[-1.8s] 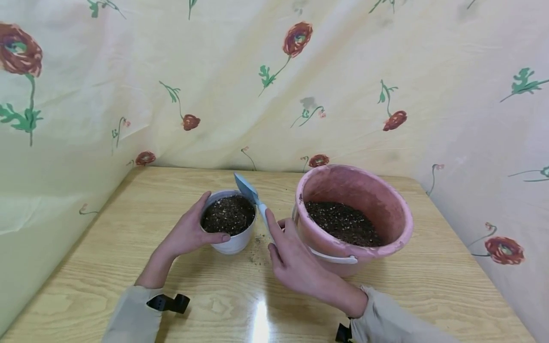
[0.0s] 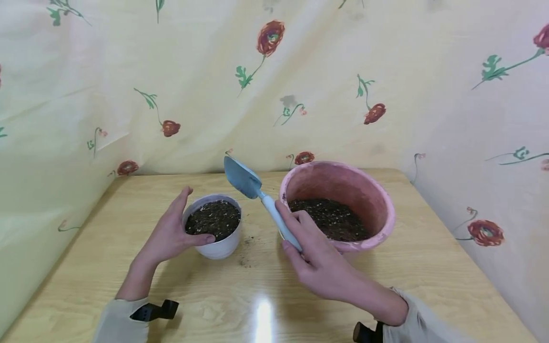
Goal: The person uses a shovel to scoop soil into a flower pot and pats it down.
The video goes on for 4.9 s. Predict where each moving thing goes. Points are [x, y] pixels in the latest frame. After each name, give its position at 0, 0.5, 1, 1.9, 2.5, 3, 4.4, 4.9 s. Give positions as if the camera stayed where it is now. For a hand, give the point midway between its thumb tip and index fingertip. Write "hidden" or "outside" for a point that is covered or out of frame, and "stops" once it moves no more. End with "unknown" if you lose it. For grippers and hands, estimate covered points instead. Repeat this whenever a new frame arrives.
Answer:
light blue garden shovel: [263, 197] [314, 178] [353, 183] [330, 200] [332, 212] [341, 221] [350, 203] [355, 201]
left hand: [212, 210] [241, 202] [280, 207] [307, 206] [307, 205] unknown
right hand: [290, 223] [345, 203] [383, 194] [354, 203] [357, 210] [368, 214] [391, 210] [400, 215]

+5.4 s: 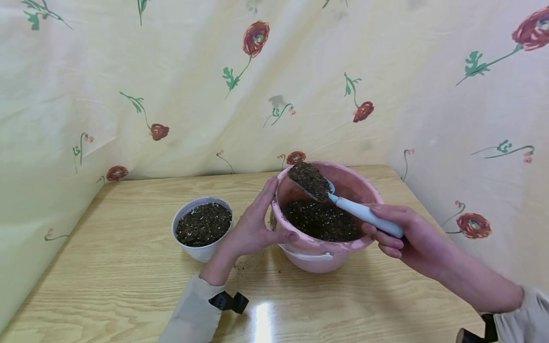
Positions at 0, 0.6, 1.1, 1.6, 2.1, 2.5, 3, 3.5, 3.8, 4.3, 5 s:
light blue garden shovel: [338, 201] [329, 203] [301, 203] [271, 208] [241, 216] [229, 221] [226, 221] [226, 219] [230, 210] [234, 204] [228, 212]
left hand: [295, 206] [288, 208] [263, 207] [221, 207] [202, 214] unknown
right hand: [378, 216] [369, 217] [337, 218] [302, 229] [260, 236] [241, 241] [244, 234] [245, 238] [250, 231] [257, 229] [254, 234]

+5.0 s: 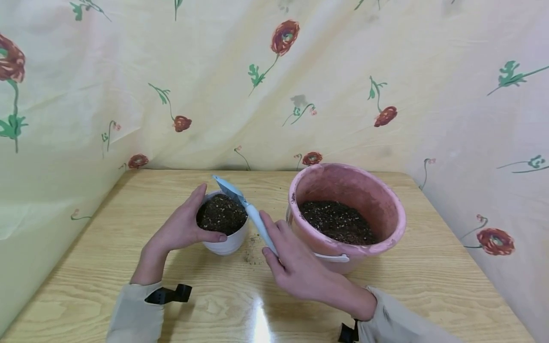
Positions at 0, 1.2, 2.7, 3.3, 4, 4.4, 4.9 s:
light blue garden shovel: [248, 207] [353, 173] [356, 189] [363, 201] [349, 209] [343, 212] [339, 205]
left hand: [225, 209] [286, 202] [319, 199] stops
right hand: [272, 230] [383, 189] [376, 179] [379, 192] [374, 189] [362, 195] [365, 189]

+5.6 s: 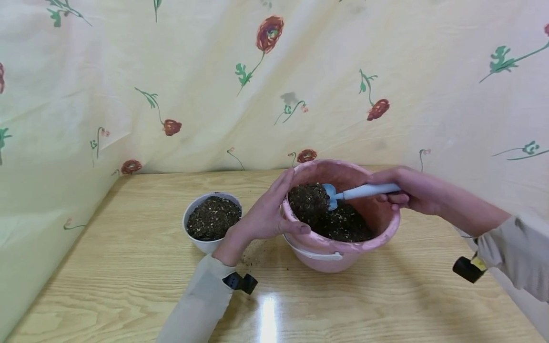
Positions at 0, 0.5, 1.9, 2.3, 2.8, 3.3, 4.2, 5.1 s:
light blue garden shovel: [343, 195] [351, 194] [344, 201] [342, 202] [334, 198] [303, 198] [245, 220] [234, 217]
left hand: [311, 196] [310, 196] [310, 196] [311, 195] [303, 199] [262, 198] [215, 211] [216, 213]
right hand: [377, 187] [389, 193] [388, 214] [388, 217] [376, 213] [341, 210] [266, 230] [254, 233]

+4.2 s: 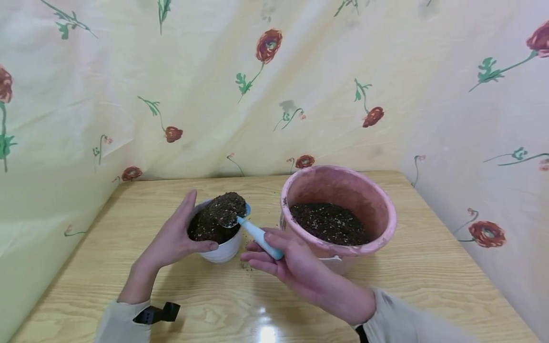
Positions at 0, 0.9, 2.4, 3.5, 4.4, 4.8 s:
light blue garden shovel: [245, 224] [234, 222] [226, 225] [230, 233] stops
right hand: [266, 234] [254, 237] [250, 226] [259, 231] stops

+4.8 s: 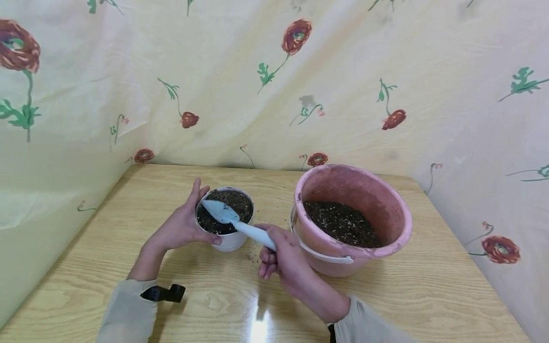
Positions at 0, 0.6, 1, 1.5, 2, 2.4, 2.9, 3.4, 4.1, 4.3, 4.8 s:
light blue garden shovel: [238, 225] [240, 218] [240, 219] [248, 218] [250, 218] [240, 217] [235, 222] [239, 222] stops

